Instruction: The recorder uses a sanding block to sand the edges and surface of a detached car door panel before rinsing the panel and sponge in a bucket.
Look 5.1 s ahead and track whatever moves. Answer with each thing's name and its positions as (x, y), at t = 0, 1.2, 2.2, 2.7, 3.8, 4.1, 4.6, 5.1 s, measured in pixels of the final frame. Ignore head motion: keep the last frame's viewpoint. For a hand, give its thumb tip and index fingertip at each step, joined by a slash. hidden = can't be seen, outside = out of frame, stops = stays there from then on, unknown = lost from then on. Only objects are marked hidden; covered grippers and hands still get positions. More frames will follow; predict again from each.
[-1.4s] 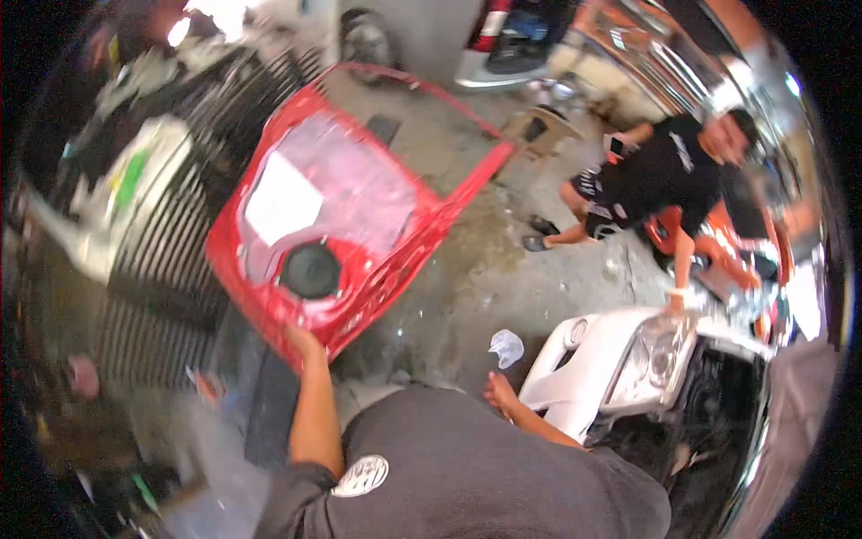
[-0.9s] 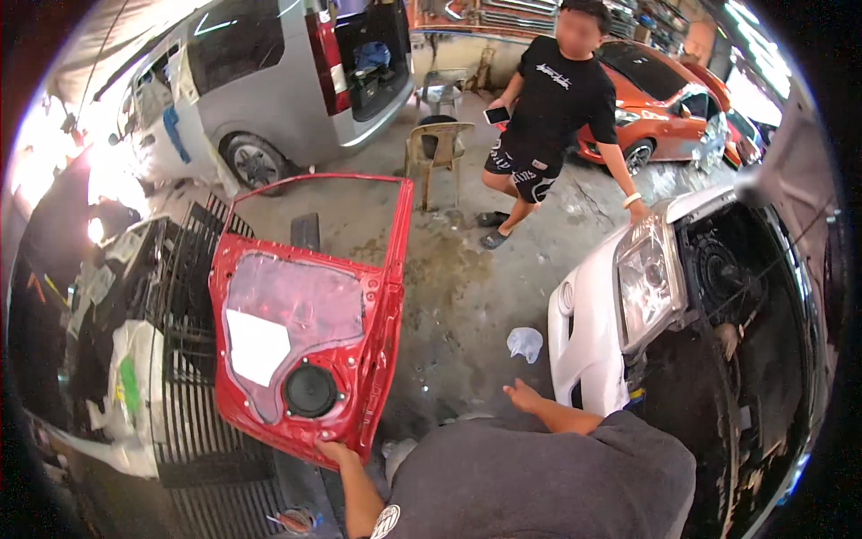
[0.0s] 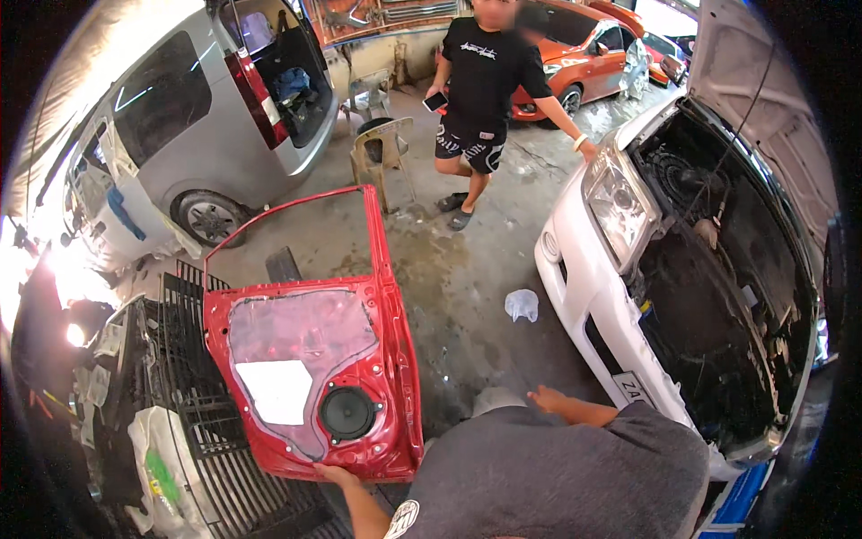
small dark sanding block: hidden hidden hidden (418, 483) (406, 239) (407, 209) (399, 162) (368, 134)
left hand: (311, 460)/(314, 461) (307, 487)/(313, 484) (406, 477)/(389, 475) (437, 472)/(419, 471) (414, 231)/(403, 237) (413, 201)/(406, 207) (401, 155)/(397, 161) (368, 129)/(366, 136)
right hand: (527, 392)/(539, 391) (528, 366)/(538, 359) (546, 368)/(550, 363) (543, 341)/(544, 339) (513, 264)/(518, 267) (519, 284)/(521, 285) (433, 170)/(437, 176) (386, 111)/(388, 114)

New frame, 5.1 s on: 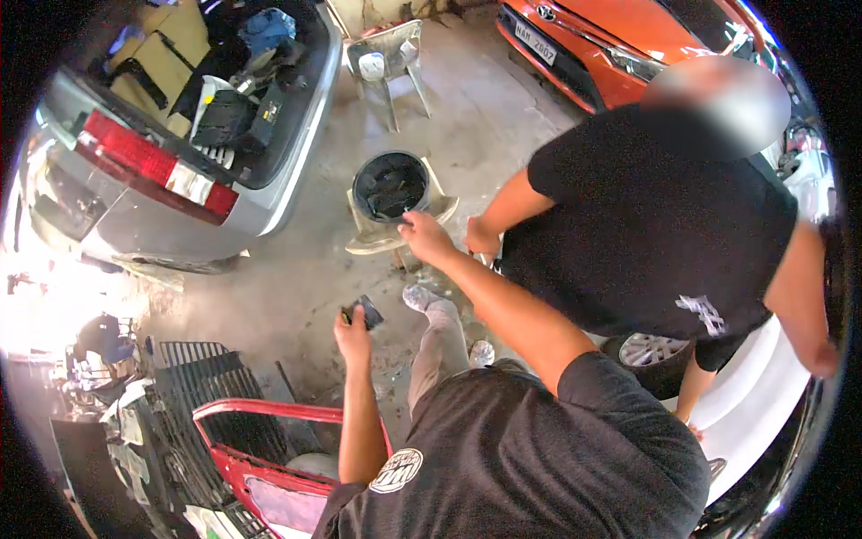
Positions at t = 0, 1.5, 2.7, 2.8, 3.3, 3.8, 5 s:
small dark sanding block: (362, 314) (361, 202) (445, 471) (446, 489) outside outside outside
left hand: (362, 305)/(359, 307) (357, 204)/(355, 199) (442, 473)/(448, 476) (442, 495)/(449, 496) outside outside outside
right hand: (399, 226)/(405, 218) (421, 219)/(427, 209) (442, 474)/(445, 469) (443, 488)/(443, 479) outside/(451, 538) outside outside

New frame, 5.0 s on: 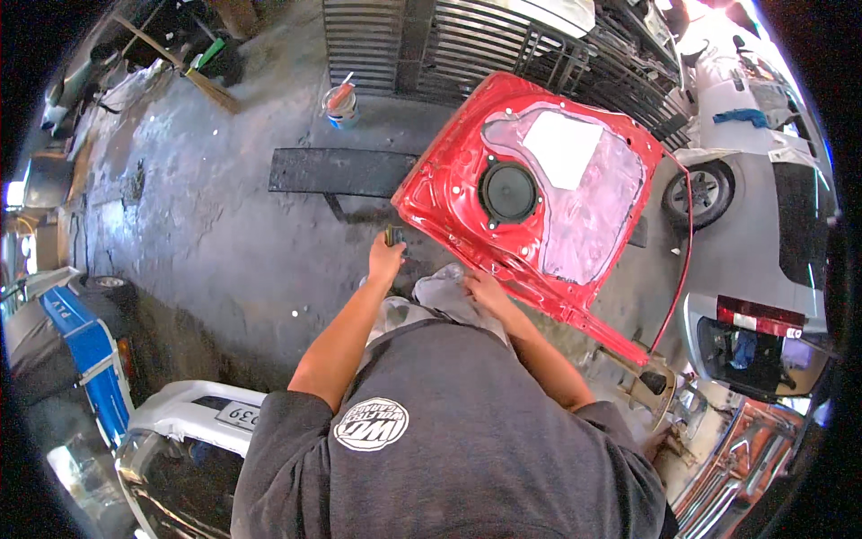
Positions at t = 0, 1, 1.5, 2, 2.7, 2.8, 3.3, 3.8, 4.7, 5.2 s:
small dark sanding block: (395, 237) (427, 187) (424, 194) (428, 187) (426, 180) (411, 200) (412, 196) (408, 204) (398, 211) (399, 219)
left hand: (404, 239)/(400, 234) (431, 195)/(428, 176) (419, 206)/(424, 185) (422, 202)/(425, 182) (419, 189)/(417, 174) (408, 207)/(408, 192) (408, 200)/(410, 188) (407, 217)/(407, 203) (404, 212)/(392, 212) (411, 218)/(397, 225)
right hand: (462, 275)/(460, 277) (536, 321)/(540, 313) (536, 302)/(538, 296) (535, 295)/(534, 285) (534, 294)/(532, 280) (535, 291)/(533, 276) (528, 291)/(530, 277) (532, 290)/(531, 277) (522, 294)/(524, 288) (529, 300)/(530, 293)

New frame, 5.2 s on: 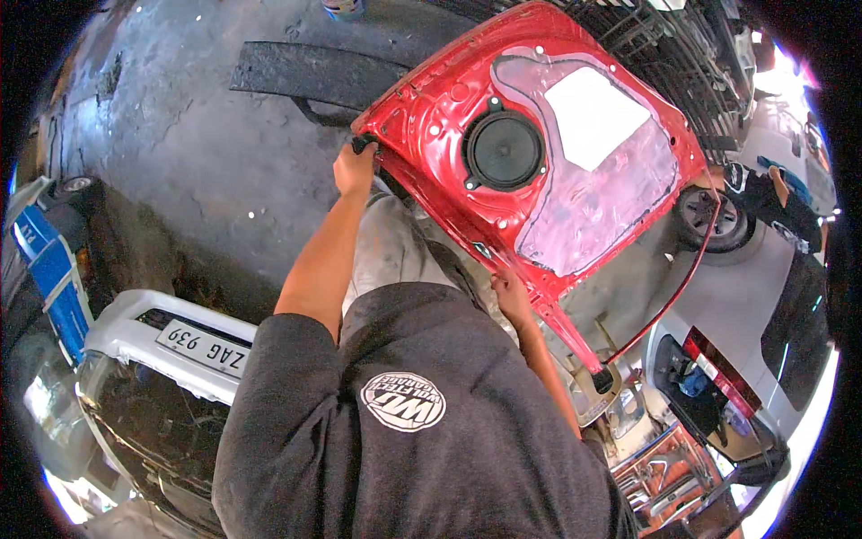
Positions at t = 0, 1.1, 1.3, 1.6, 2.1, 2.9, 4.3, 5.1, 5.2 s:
small dark sanding block: (364, 143) (388, 88) (419, 137) (403, 158) (441, 146) (550, 41) (523, 29) (524, 30) (516, 30)
left hand: (378, 145)/(361, 149) (392, 96)/(388, 89) (415, 144)/(416, 133) (404, 154)/(411, 159) (436, 134)/(442, 131) (547, 53)/(547, 37) (512, 53)/(528, 33) (522, 47)/(525, 29) (510, 48)/(517, 30)
right hand: (494, 275)/(498, 265) (460, 234)/(465, 223) (422, 183)/(427, 174) (402, 174)/(405, 167) (431, 174)/(425, 171) (496, 236)/(487, 214) (483, 227)/(470, 215) stops

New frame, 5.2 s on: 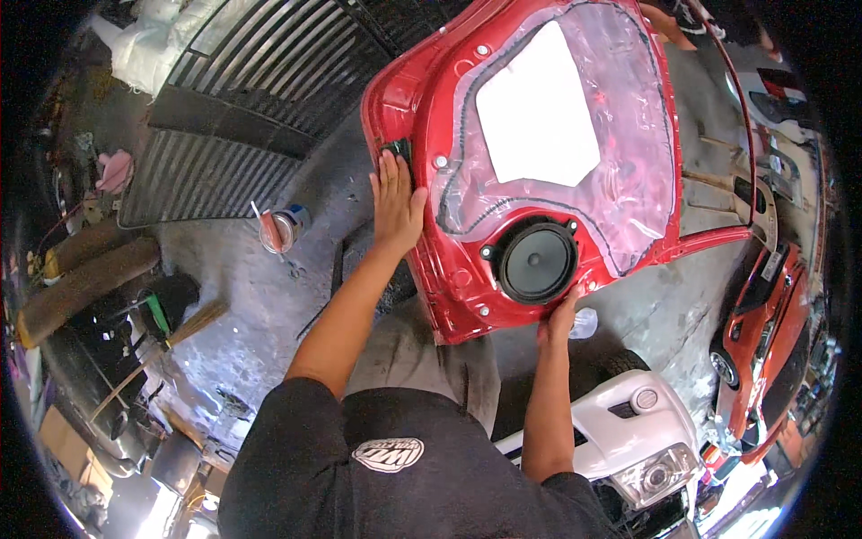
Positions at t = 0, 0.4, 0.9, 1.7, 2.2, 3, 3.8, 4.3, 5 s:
small dark sanding block: (397, 154) (395, 119) (392, 115) (428, 264) (446, 313) (464, 341) (407, 221) (412, 245) (393, 213)
left hand: (421, 177)/(396, 147) (416, 140)/(392, 114) (412, 136)/(390, 109) (436, 284)/(421, 255) (436, 322)/(431, 305) (469, 335)/(466, 322) (418, 215)/(403, 213) (415, 228)/(403, 230) (397, 206)/(390, 201)
right hand: (582, 284)/(561, 272) (582, 283)/(564, 271) (583, 283)/(564, 271) (581, 274)/(564, 266) (539, 354)/(547, 332) (501, 353)/(495, 346) (510, 314)/(505, 309) stops

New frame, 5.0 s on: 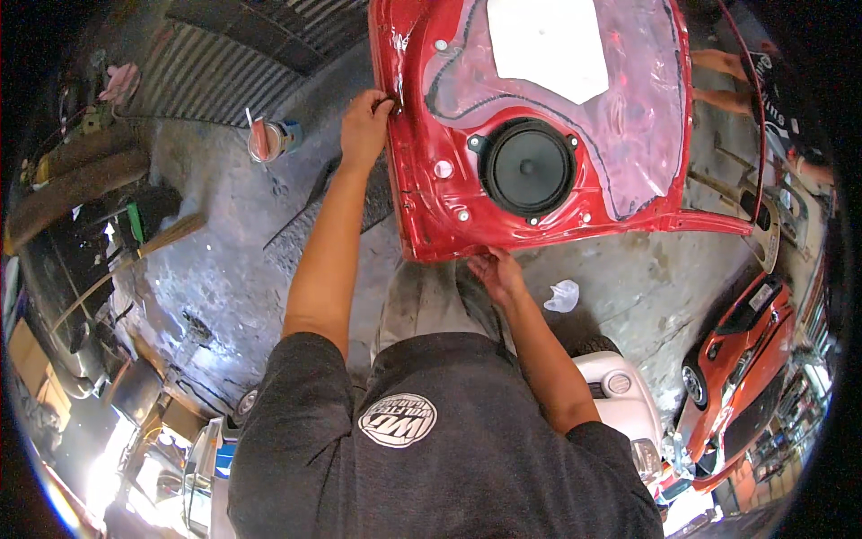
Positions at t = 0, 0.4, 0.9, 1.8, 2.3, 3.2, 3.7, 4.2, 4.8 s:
small dark sanding block: (384, 102) (390, 108) (388, 142) (408, 146) (389, 152) (405, 245) (420, 244) (426, 215) (426, 194)
left hand: (389, 95)/(383, 91) (394, 103)/(391, 99) (394, 137)/(387, 135) (414, 147)/(407, 139) (395, 149)/(384, 145) (410, 242)/(397, 243) (424, 238)/(420, 226) (431, 217)/(409, 200) (415, 203)/(408, 194)
right hand: (491, 240)/(485, 237) (490, 239)/(487, 238) (492, 240)/(486, 237) (499, 234)/(489, 234) (498, 234)/(491, 238) (498, 246)/(487, 243) (434, 269)/(425, 233) (440, 215)/(429, 199) (444, 195)/(433, 182)

